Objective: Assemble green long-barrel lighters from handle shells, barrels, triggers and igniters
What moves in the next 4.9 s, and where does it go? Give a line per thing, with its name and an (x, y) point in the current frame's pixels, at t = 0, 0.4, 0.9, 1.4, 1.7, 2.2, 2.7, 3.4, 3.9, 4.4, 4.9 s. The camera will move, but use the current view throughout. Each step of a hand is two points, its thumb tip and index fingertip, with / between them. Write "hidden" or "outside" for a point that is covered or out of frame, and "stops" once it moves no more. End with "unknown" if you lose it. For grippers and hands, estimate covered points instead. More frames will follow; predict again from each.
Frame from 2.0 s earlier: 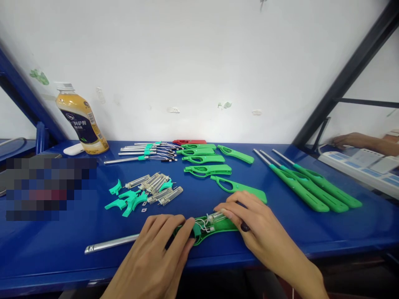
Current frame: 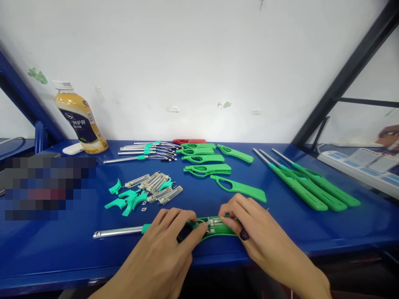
small red-handled screwdriver: (245, 233) (245, 235) (246, 235) (259, 223) (259, 224) (248, 231) (247, 230) (234, 244) (234, 241) (251, 232) (250, 231)
left hand: (181, 237)/(210, 226) (183, 238)/(206, 227) (181, 238)/(205, 224) (176, 233)/(198, 214) (158, 226)/(174, 219) (161, 221)/(173, 230) (161, 220)/(168, 234) (171, 226)/(184, 228) (172, 225)/(184, 230) (171, 225)/(183, 230) (197, 240)/(213, 232)
right hand: (233, 222)/(221, 225) (235, 223)/(219, 226) (235, 221)/(218, 223) (240, 206)/(225, 202) (237, 207)/(227, 206) (223, 224)/(215, 218) (222, 225)/(215, 221) (206, 234)/(197, 226) (206, 233)/(197, 229) (223, 216)/(213, 217) (223, 222)/(215, 228)

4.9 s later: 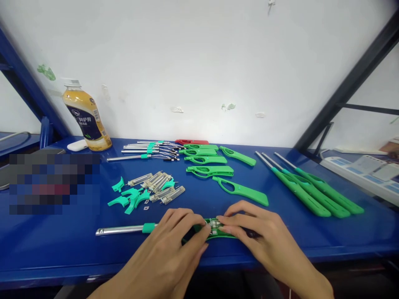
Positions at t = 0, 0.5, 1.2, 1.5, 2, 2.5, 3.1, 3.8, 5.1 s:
green handle shell cover half: (242, 191) (242, 191) (242, 191) (242, 191) (235, 203) (210, 228) (207, 228) (207, 230) (213, 235)
left hand: (199, 240)/(216, 233) (200, 240)/(215, 237) (188, 245)/(214, 232) (192, 243)/(214, 228) (191, 236)/(208, 224) (175, 225)/(190, 212) (171, 222)/(182, 221) (164, 222)/(180, 228) (157, 237)/(177, 219)
right hand: (225, 223)/(217, 229) (223, 224)/(217, 227) (222, 225)/(215, 224) (249, 196)/(244, 184) (250, 213)/(240, 201) (236, 234)/(218, 221) (226, 233)/(209, 218) (225, 232)/(210, 221) (217, 242)/(218, 229)

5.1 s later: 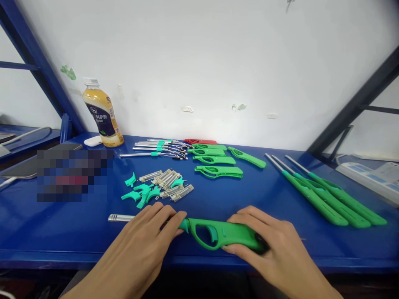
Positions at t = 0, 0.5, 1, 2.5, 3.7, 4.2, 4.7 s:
green long-barrel lighter body: (203, 233) (205, 246) (200, 255) (196, 230) (192, 224) stops
green handle shell cover half: (224, 233) (227, 249) (221, 260) (211, 229) (204, 223) stops
tiny silver screw: hidden hidden hidden hidden hidden (189, 185) (230, 211)
left hand: (167, 232)/(186, 216) (157, 241)/(188, 228) (166, 237)/(185, 233) (180, 227)/(194, 220) (176, 227)/(189, 228) (176, 228)/(188, 228) (178, 228)/(189, 225)
right hand: (226, 241)/(227, 229) (230, 258)/(232, 239) (229, 264)/(228, 245) (219, 241)/(216, 225) (191, 179)/(188, 183) (196, 179)/(194, 183) (230, 204)/(231, 211)

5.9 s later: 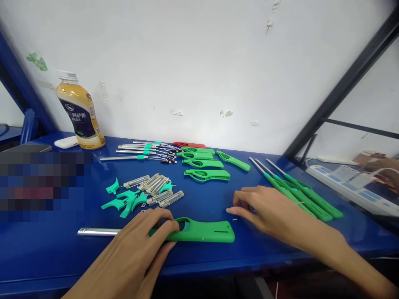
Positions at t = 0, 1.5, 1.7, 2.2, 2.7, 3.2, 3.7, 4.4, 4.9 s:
small red-handled screwdriver: hidden (251, 225) (251, 227) hidden hidden hidden (254, 202) (247, 200) (245, 200)
tiny silver screw: (235, 219) (224, 216) (224, 216) (223, 217) stops
left hand: (168, 240)/(180, 231) (168, 238)/(182, 226) (166, 237)/(185, 225) (165, 238)/(185, 224) (165, 238)/(184, 225) (165, 238)/(183, 226) (164, 238)/(184, 224) stops
right hand: (228, 209)/(237, 213) (228, 213)/(228, 221) (227, 216)/(228, 225) (227, 217)/(225, 221) (234, 223)/(226, 221) (249, 214)/(235, 203) (271, 187)/(243, 186) (256, 185)/(230, 180) (253, 187)/(227, 183)

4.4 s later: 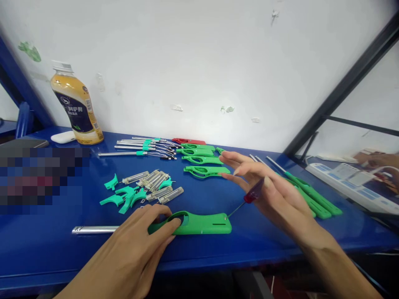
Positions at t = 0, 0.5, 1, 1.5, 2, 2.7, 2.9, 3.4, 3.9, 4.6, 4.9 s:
small red-handled screwdriver: (249, 197) (248, 196) (246, 197) (248, 197) (250, 197) (254, 180) (249, 195) (247, 206) (246, 206) (249, 201) (251, 198)
tiny silver screw: (227, 217) (227, 216) (227, 215) (227, 216) (227, 216) (227, 216) (228, 225) (229, 221) stops
left hand: (165, 235)/(185, 221) (165, 234)/(186, 219) (165, 234)/(186, 220) (166, 234)/(186, 222) (165, 234)/(185, 220) (165, 235)/(184, 222) (169, 239)/(185, 212) (167, 232)/(191, 214) stops
right hand: (259, 182)/(233, 177) (256, 183)/(229, 179) (254, 185)/(227, 182) (258, 185)/(229, 180) (261, 183)/(233, 177) (266, 171)/(250, 172) (286, 154)/(280, 179) (278, 165)/(285, 201) (280, 171)/(277, 207) (254, 192)/(247, 176) (252, 188)/(248, 169)

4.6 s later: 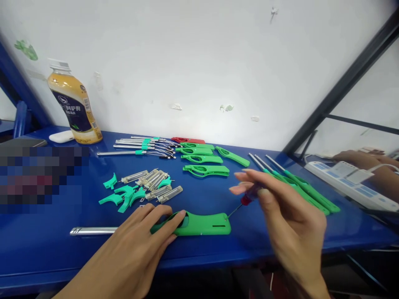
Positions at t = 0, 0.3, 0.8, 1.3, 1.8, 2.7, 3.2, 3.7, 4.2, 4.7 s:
small red-handled screwdriver: (246, 199) (248, 196) (248, 200) (248, 201) (251, 198) (245, 205) (247, 202) (253, 203) (251, 202) (252, 210)
right hand: (251, 190)/(244, 175) (250, 186)/(245, 168) (244, 189)/(247, 175) (246, 191)/(241, 177) (244, 192)/(248, 176) (248, 194)/(231, 189) (249, 193)/(247, 189) (246, 193)/(247, 180) (251, 194)/(244, 178) (257, 197)/(248, 189)

